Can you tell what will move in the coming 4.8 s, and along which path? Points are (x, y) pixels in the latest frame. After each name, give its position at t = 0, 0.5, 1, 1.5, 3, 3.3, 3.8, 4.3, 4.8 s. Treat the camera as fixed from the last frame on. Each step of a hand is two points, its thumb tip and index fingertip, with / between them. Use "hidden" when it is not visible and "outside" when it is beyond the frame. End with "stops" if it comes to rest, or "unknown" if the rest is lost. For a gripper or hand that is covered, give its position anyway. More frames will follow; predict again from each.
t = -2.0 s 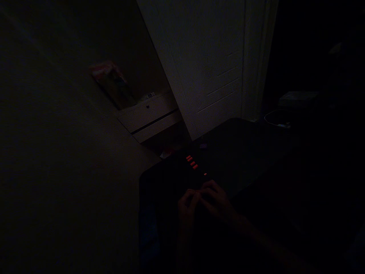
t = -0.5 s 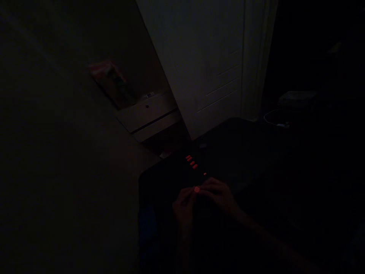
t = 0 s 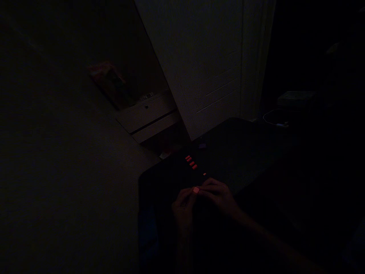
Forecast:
right hand: (199, 191)/(196, 192) (199, 191)/(196, 191) (199, 190)/(196, 191) (198, 192)/(195, 183) (198, 188)/(196, 189) (199, 188)/(195, 185) (199, 191)/(193, 190) stops

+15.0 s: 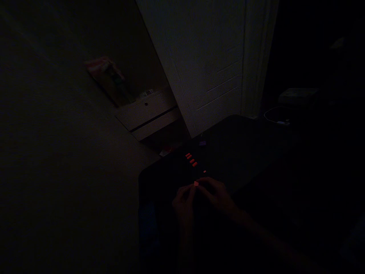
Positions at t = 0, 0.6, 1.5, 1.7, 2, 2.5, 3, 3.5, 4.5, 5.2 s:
right hand: (198, 186)/(196, 182) (200, 183)/(196, 183) (198, 190)/(197, 189) (199, 190)/(197, 190) (200, 190)/(198, 190) (200, 187)/(197, 187) stops

